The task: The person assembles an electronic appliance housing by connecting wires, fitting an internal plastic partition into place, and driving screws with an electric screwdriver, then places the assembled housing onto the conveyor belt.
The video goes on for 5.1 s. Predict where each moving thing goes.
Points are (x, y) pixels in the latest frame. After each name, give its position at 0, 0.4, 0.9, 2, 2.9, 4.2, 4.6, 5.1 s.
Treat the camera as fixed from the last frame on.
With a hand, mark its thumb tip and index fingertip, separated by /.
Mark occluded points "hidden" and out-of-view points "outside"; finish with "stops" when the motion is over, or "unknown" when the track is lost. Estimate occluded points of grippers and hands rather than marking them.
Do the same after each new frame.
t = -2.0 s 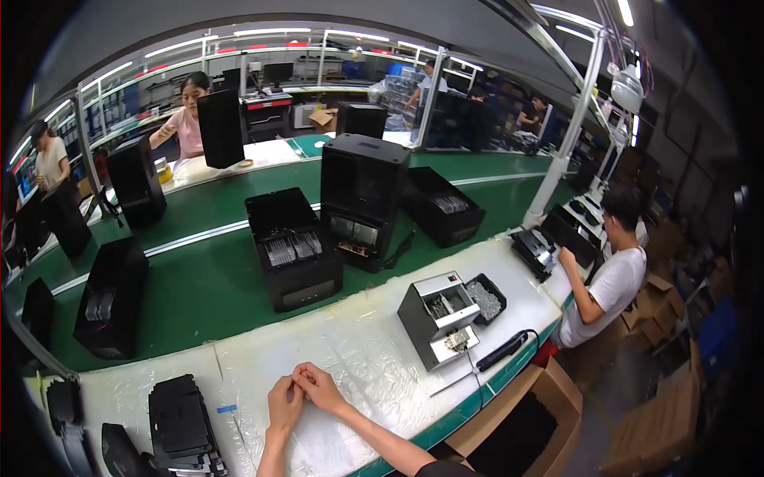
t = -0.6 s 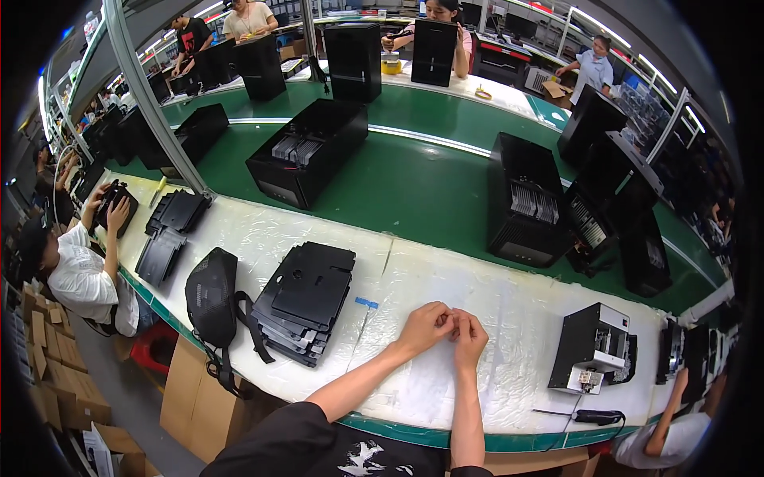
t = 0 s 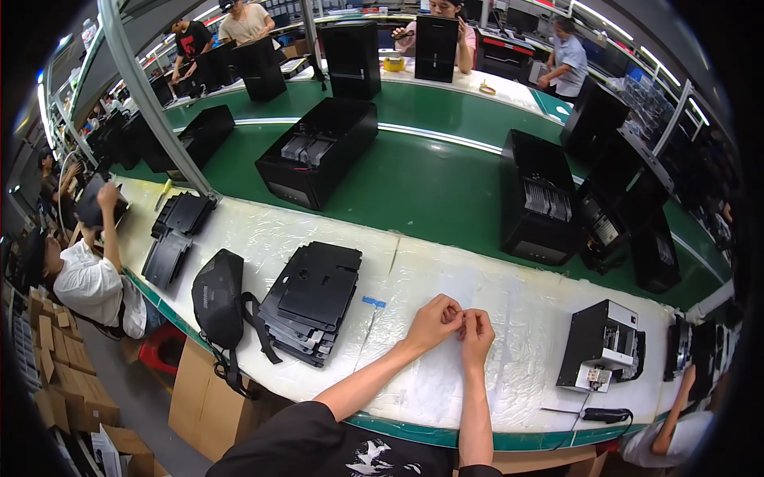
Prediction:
black appliance housing: (316, 151) (316, 151) (316, 151) (316, 151) (345, 155) (461, 322) (438, 325) (417, 325)
left hand: (461, 315)/(457, 310) (459, 314)/(453, 310) (460, 316)/(452, 311) (454, 318)/(452, 310) (316, 190)/(324, 168) (442, 424)/(456, 414) (415, 382)/(416, 380) (417, 377)/(412, 379)
right hand: (472, 311)/(464, 315) (466, 312)/(460, 315) (467, 312)/(459, 317) (466, 308)/(460, 312) (454, 306)/(452, 312) (526, 317)/(512, 300) (533, 305)/(524, 294) (447, 322)/(462, 322)

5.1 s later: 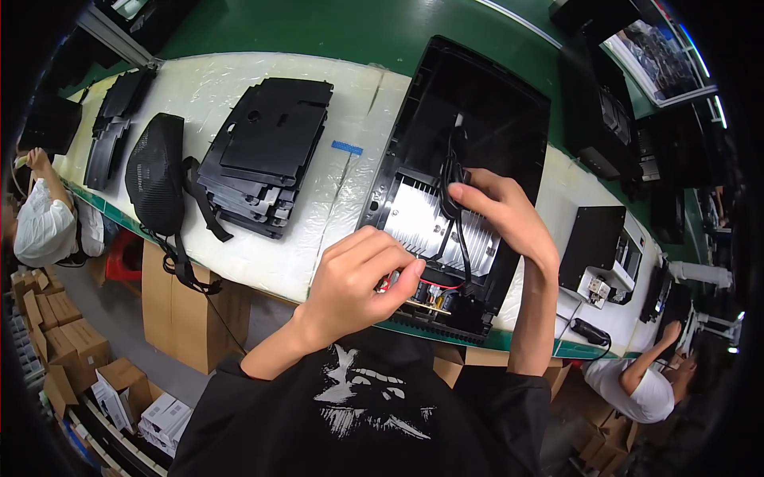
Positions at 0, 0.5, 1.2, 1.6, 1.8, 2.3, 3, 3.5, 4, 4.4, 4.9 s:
black appliance housing: (460, 191) (453, 191) (451, 194) (452, 193) (450, 190) (453, 195) (456, 196) (451, 195) (449, 197) (445, 195) (443, 193)
black power cord: (454, 185) (481, 160) (604, 289) (614, 304) (600, 292) (624, 337) (621, 335) (538, 348) (510, 313) (501, 322) (485, 329)
left hand: (413, 265)/(406, 268) (410, 264)/(406, 265) (450, 338)/(473, 299) (456, 340)/(479, 302) (460, 336)/(480, 301) (461, 338)/(473, 311) (493, 322)/(493, 305) (490, 320)/(499, 304) (481, 316)/(484, 299) stops
right hand: (454, 189)/(467, 192) (489, 219)/(491, 160) (607, 319)/(598, 235) (604, 336)/(612, 259) (598, 327)/(592, 254) (613, 373)/(628, 304) (649, 338)/(653, 298) (542, 356)/(542, 352) (502, 313)/(516, 307) (499, 322)/(511, 329) (496, 316)/(499, 320)

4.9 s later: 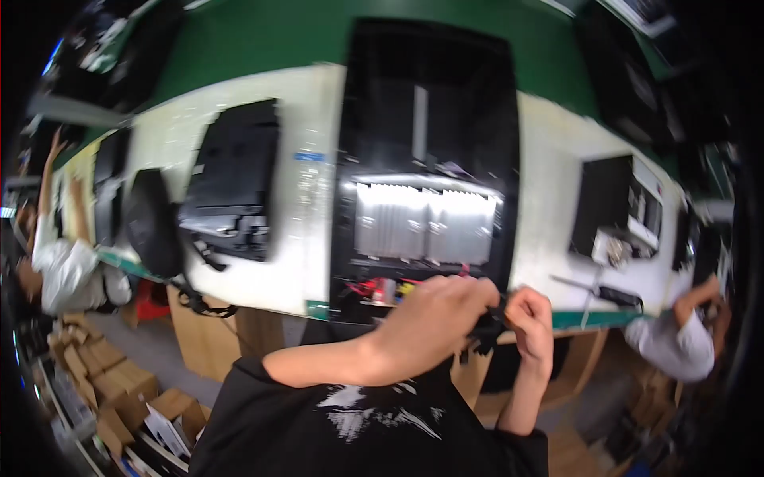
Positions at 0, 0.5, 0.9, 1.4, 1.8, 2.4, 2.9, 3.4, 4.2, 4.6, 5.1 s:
black appliance housing: (426, 185) (430, 180) (430, 180) (430, 180) (430, 180) (430, 180) (430, 180) (430, 180) (430, 180) (422, 177) (413, 170)
black plastic partition: (236, 155) (240, 158) (241, 156) (497, 171) (452, 124) (446, 126) (439, 146) (449, 149) (440, 150) stops
black electric screwdriver: (617, 296) (617, 296) (617, 296) (617, 296) (617, 296) (617, 296) (617, 296) (617, 296) (623, 317) (691, 401) (691, 366)
left hand: (480, 311)/(486, 301) (276, 160)/(216, 132) (268, 175)/(214, 134) (409, 246)/(410, 130) (340, 122)/(347, 97) (337, 126)/(333, 106) (352, 140)/(355, 86) (421, 152)/(437, 137) (388, 155)/(405, 132) (339, 229)/(324, 148) (330, 261)/(314, 174)
right hand: (508, 308)/(512, 311) (535, 299)/(522, 293) (557, 290)/(551, 281) (560, 233)/(565, 171) (505, 165)/(525, 157) (497, 155)/(516, 141) (484, 163)/(541, 119) (490, 165)/(505, 144) (629, 307)/(626, 308) (697, 399)/(698, 367) (683, 392)/(689, 331)

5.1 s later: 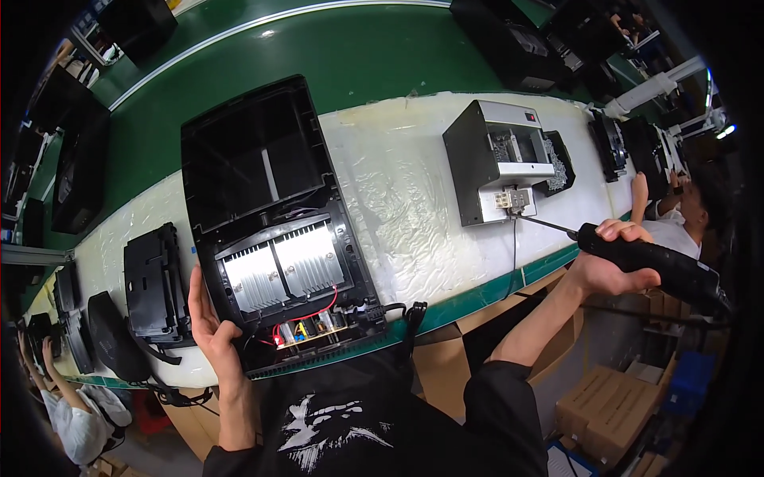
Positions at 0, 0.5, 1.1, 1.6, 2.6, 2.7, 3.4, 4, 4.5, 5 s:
black appliance housing: (277, 227) (298, 226) (292, 230) (291, 231) (299, 235) (297, 236) (301, 239) (301, 239) (299, 234) (294, 233)
black electric screwdriver: (647, 262) (631, 131) (647, 240) (617, 126) (539, 430) (527, 425) (481, 387) (480, 375) (647, 379) (644, 277)
left hand: (235, 328)/(198, 266) (255, 320)/(218, 258) (251, 324)/(216, 262) (248, 323)/(211, 265) (253, 325)/(226, 268) (253, 325)/(226, 268) (254, 328)/(226, 269) (253, 325)/(225, 268) (248, 325)/(224, 270) (247, 329)/(222, 273)
right hand: (658, 290)/(628, 228) (639, 118)/(643, 101) (667, 259)/(656, 194) (639, 117)/(619, 92) outside/(609, 468) outside/(603, 465) outside/(491, 361) (476, 463)/(448, 344) (640, 459)/(690, 377) (661, 319)/(637, 248)

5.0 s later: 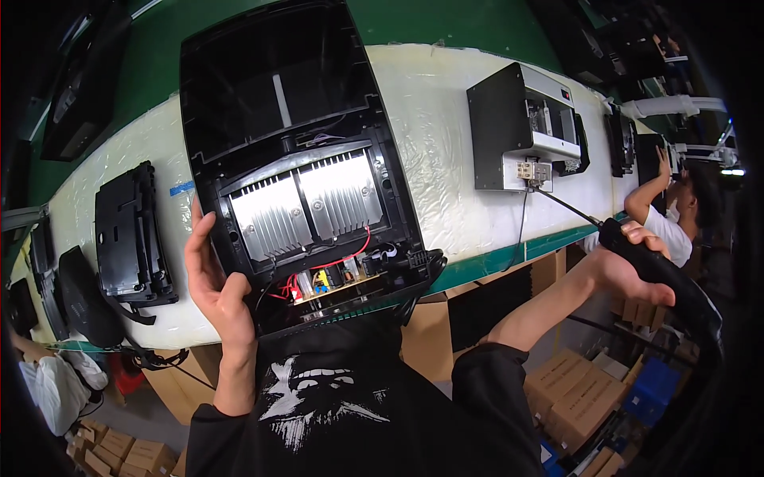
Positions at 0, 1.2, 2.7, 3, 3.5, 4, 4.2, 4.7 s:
black appliance housing: (301, 169) (286, 173) (261, 177) (253, 177) (283, 172) (290, 211) stops
black electric screwdriver: (657, 272) (659, 413) (311, 426) (268, 424) (654, 378) (660, 281) (660, 260) (641, 120)
left hand: (238, 282)/(212, 212) (256, 267)/(236, 212) (266, 262)/(249, 228) (261, 260)/(236, 219) (254, 279)/(247, 234) (228, 326)/(211, 294) (226, 326)/(210, 293) (233, 322)/(221, 286)

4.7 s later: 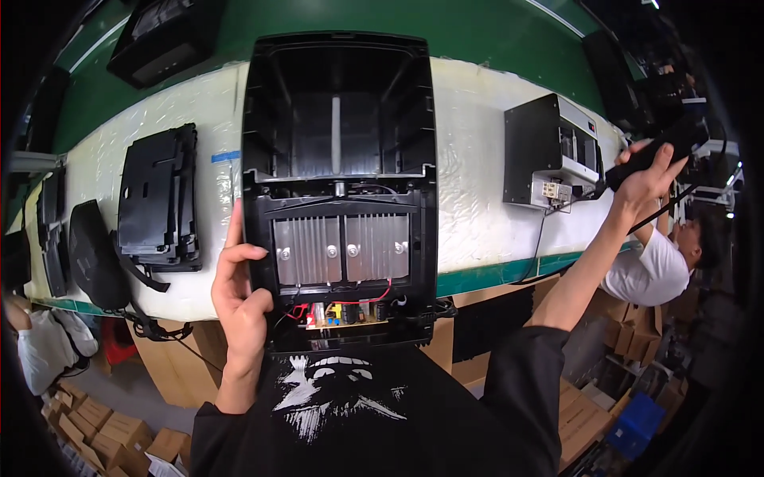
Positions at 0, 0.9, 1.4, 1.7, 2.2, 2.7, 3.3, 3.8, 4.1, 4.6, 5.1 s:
black appliance housing: (340, 194) (349, 190) (352, 187) (352, 191) (354, 197) (353, 191) (348, 195) (338, 198) (339, 197) (349, 193) (362, 257)
black electric screwdriver: (654, 155) (685, 228) (594, 187) (565, 185) (548, 188) (563, 174) (671, 318) (658, 273) (670, 173) (680, 243) (664, 226)
left hand: (264, 296)/(260, 257) (278, 302)/(291, 282) (278, 302)/(292, 286) (278, 302)/(289, 288) (279, 303)/(289, 296) (278, 300)/(288, 286) (272, 300)/(274, 284) (262, 303)/(258, 287) (264, 300)/(262, 284) (259, 281)/(268, 259) (279, 226)/(340, 162)

